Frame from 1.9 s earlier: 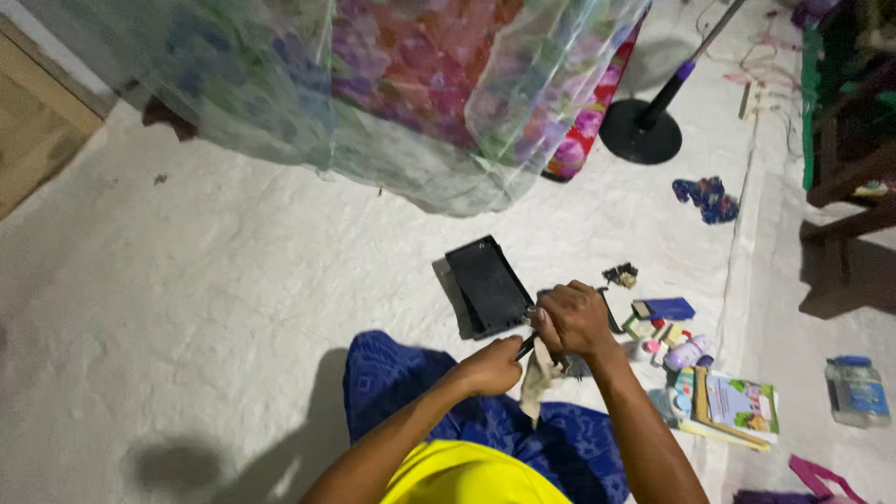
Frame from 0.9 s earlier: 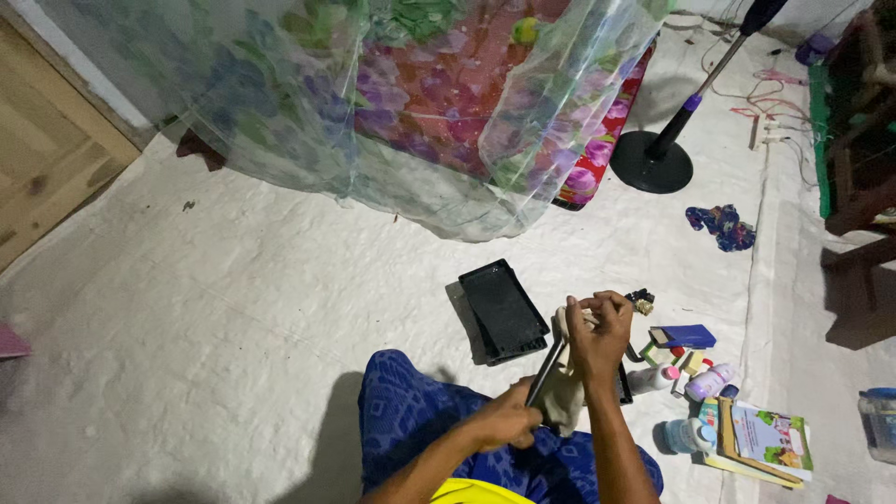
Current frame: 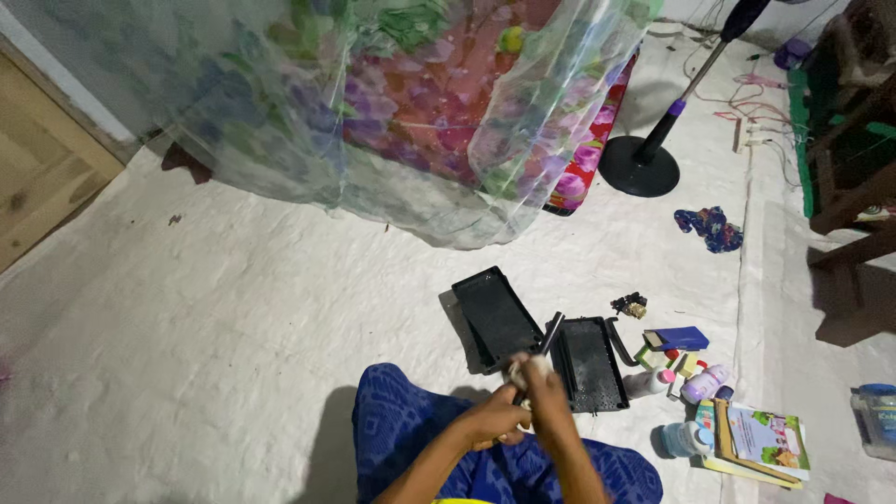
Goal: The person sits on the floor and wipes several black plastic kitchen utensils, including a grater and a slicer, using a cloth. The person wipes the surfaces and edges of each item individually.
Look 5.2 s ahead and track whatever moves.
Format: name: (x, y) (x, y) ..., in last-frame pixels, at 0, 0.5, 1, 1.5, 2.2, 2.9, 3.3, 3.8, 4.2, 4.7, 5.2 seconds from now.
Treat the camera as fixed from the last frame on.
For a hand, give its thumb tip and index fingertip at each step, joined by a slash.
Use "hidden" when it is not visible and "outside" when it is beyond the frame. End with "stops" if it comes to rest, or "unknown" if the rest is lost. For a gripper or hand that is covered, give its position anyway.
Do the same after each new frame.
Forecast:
beige wiping cloth: (526, 370) (522, 390) (544, 374) (568, 356) (499, 319) (502, 362) (534, 299) (508, 365) (543, 334) (534, 323) (542, 342)
black plastic rod: (543, 350) (508, 377) (509, 399) (513, 322) (518, 331) (506, 350) (506, 378) (501, 363) (487, 375) (490, 387) (506, 370)
left hand: (528, 420)/(534, 397) (480, 344)/(493, 361) (505, 429)/(502, 419) (507, 390)/(501, 365) (511, 398)/(512, 380) (496, 415)/(491, 403) (487, 450)/(487, 432) (488, 449)/(494, 404) (476, 424)/(472, 420) (465, 435)/(470, 430) (501, 428)/(481, 426)
right hand: (525, 361)/(511, 365) (511, 391)/(516, 378) (530, 388)/(520, 377) (600, 357)/(586, 327) (508, 340)/(503, 318) (513, 364)/(517, 347) (540, 306)/(544, 290) (489, 394)/(489, 377) (554, 332)/(555, 324) (537, 318)/(542, 306) (570, 315)/(562, 307)

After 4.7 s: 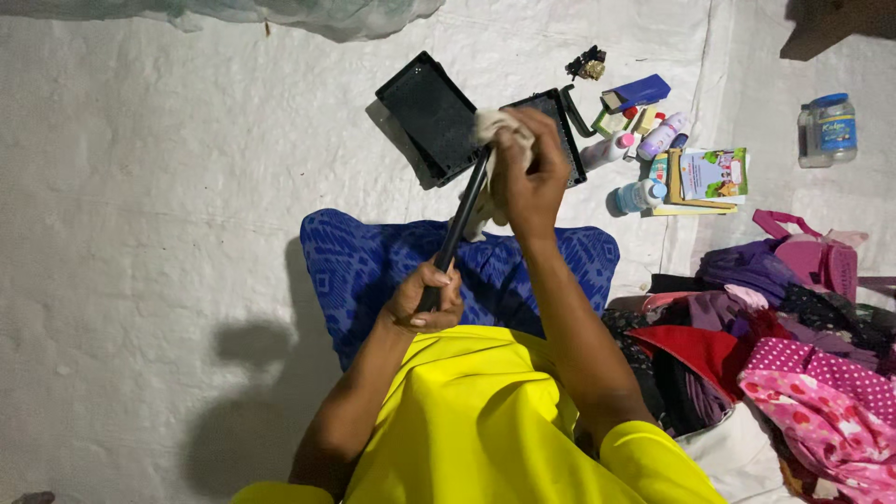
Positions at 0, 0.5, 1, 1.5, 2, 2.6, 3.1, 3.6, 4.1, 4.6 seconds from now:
beige wiping cloth: (500, 143) (512, 164) (510, 175) (512, 213) (510, 211) (518, 189) (495, 191) (515, 182) (493, 224) (500, 230)
black plastic rod: (458, 227) (472, 202) (420, 197) (439, 186) (408, 121) (484, 208) (470, 188) (483, 218) (501, 169) (476, 176)
left hand: (441, 281)/(446, 277) (477, 263)/(456, 265) (450, 225)/(440, 221) (461, 234)/(460, 221) (449, 185)/(432, 191) (479, 267)/(485, 237) (477, 224)/(472, 243) (462, 219)/(452, 251) (453, 216)/(450, 229) (450, 213)/(482, 203)
right hand: (503, 135)/(508, 116) (544, 121)/(532, 112) (548, 143)/(532, 134) (544, 166)/(486, 155) (543, 173)/(497, 154) (533, 149)/(512, 140) (485, 169)/(473, 168) (542, 132)/(504, 140) (485, 186)/(475, 191) (465, 216)/(472, 204)

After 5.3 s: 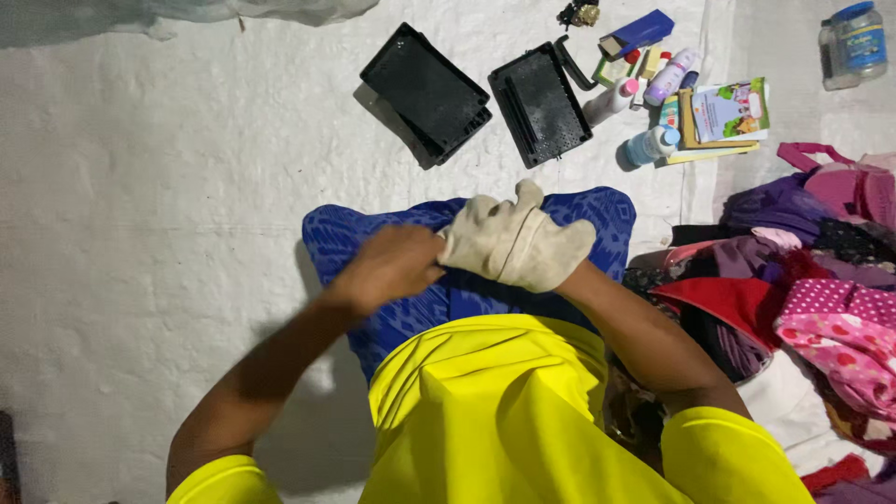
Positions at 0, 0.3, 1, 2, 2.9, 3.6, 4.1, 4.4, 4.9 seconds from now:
beige wiping cloth: (512, 241) (533, 239) (515, 223) (544, 182) (505, 227) (542, 183) (510, 211) (487, 235) (499, 246)
black plastic rod: (445, 220) (440, 251) (476, 165) (488, 231) (476, 167) (502, 194) (439, 132) (435, 142) (406, 155)
left hand: (439, 271)/(431, 258) (419, 265)/(416, 261) (463, 272)/(462, 262) (480, 284)/(473, 261) (475, 246)/(477, 233) (460, 200)/(453, 217) (428, 186)/(430, 204) (426, 199)/(431, 207) (439, 171)/(428, 169)
right hand: (486, 246)/(466, 232) (487, 236)/(479, 228) (489, 186)/(490, 168) (499, 160)/(511, 148) (452, 208)/(451, 201) (535, 113)/(518, 142) (458, 211)/(461, 196) (445, 227)/(436, 211) (463, 239)/(462, 228)

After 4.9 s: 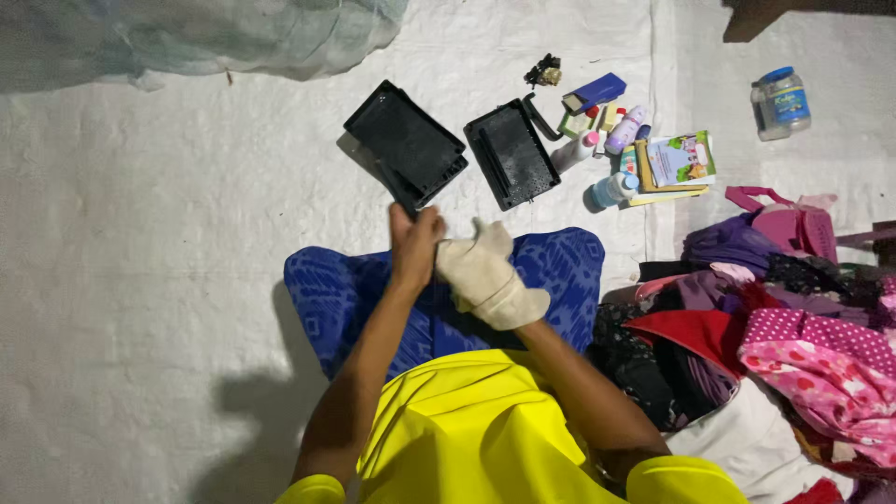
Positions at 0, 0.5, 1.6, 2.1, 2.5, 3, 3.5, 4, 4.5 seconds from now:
beige wiping cloth: (487, 277) (497, 269) (487, 271) (459, 257) (472, 254) (496, 211) (499, 193) (519, 190) (494, 241)
black plastic rod: (399, 193) (335, 192) (412, 219) (368, 195) (422, 188) (404, 160) (404, 160) (404, 160) hidden
black plastic rod: (497, 158) (497, 158) (497, 158) (497, 158) (497, 158) (497, 158) (497, 158) (490, 150) (459, 244)
left hand: (432, 207)/(422, 206) (346, 175)/(331, 188) (423, 208)/(412, 216) (376, 189)/(365, 187) (411, 198)/(396, 212) (408, 213)/(398, 232) (409, 233)/(400, 253) (432, 221)/(425, 227) (445, 258)/(436, 257)
right hand: (454, 270)/(453, 259) (470, 297)/(483, 290) (449, 285)/(460, 247) (420, 271)/(435, 248) (449, 253)/(462, 241) (494, 219)/(504, 215) (497, 206)/(500, 199) (508, 192)/(509, 179) (513, 241)/(503, 230)

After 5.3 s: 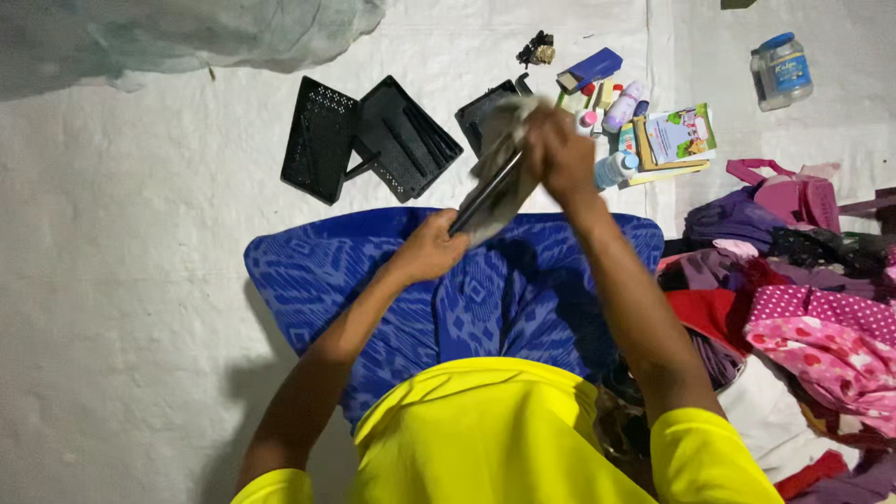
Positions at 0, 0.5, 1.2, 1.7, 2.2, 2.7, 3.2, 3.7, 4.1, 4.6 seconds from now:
beige wiping cloth: (504, 161) (519, 145) (488, 166) (534, 105) (521, 153) (443, 206) (514, 120) (485, 173) (499, 129) (502, 126)
black plastic rod: (486, 193) (485, 104) (480, 122) (446, 173) (463, 201) (465, 145) (496, 199) (449, 153) (480, 197) hidden
left hand: (462, 233)/(462, 232) (473, 214)/(465, 195) (489, 213)/(490, 194) (434, 164)/(459, 171) (450, 258)/(444, 237) (449, 234)/(457, 227) (490, 260)/(481, 257) (449, 175)/(464, 182) (471, 172)/(490, 188) (474, 184)/(501, 183)
right hand: (530, 133)/(531, 117) (473, 197)/(468, 180) (508, 110)/(482, 115) (488, 159)/(473, 132) (532, 134)/(526, 111) (450, 223)/(432, 184) (537, 101)/(545, 72) (488, 178)/(492, 155) (496, 125)/(502, 101) (496, 108)/(513, 70)

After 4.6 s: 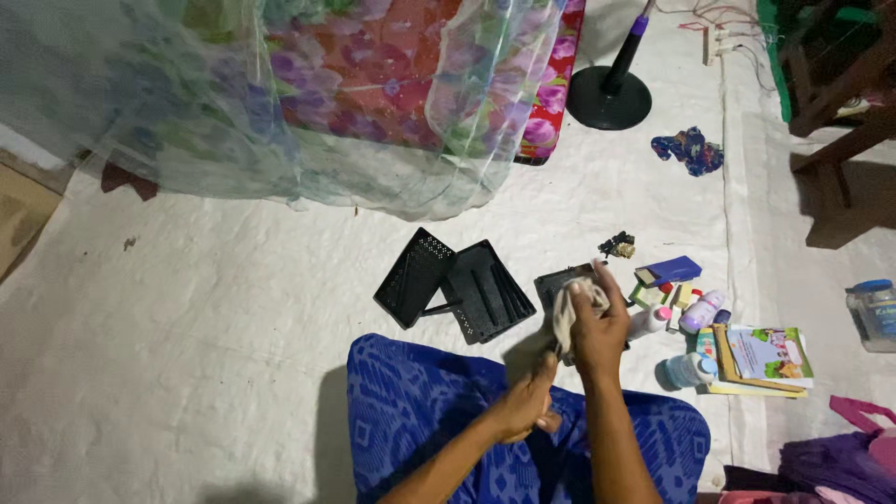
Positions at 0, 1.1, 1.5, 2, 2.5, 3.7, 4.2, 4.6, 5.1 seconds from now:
beige wiping cloth: (574, 308) (580, 318) (579, 333) (571, 373) (513, 378) (588, 364) (574, 395) (554, 379) (553, 384)
black plastic rod: hidden (558, 361) (535, 346) (499, 324) (478, 345) (478, 325) (498, 303) (498, 303) hidden
black plastic rod: hidden hidden hidden hidden hidden (550, 332) (550, 351) (559, 349) (540, 326)
black perforated tray: (563, 287) (563, 287) (563, 287) (563, 287) (563, 287) (563, 287) (563, 287) (569, 318) (573, 309)
left hand: (544, 351)/(568, 356) (567, 386)/(565, 382) (536, 397)/(532, 381) (523, 333)/(503, 336) (437, 273)/(440, 296) (454, 334)/(436, 341) (455, 378)/(449, 390) (492, 393)/(482, 406) (547, 368)/(549, 380)
right hand: (571, 294)/(588, 268) (585, 297)/(600, 275) (577, 322)/(579, 310) (503, 368)/(508, 362) (499, 394)/(516, 383) (590, 364)/(598, 367) (549, 380)/(562, 370) (543, 380)/(556, 375) (543, 382)/(550, 362)

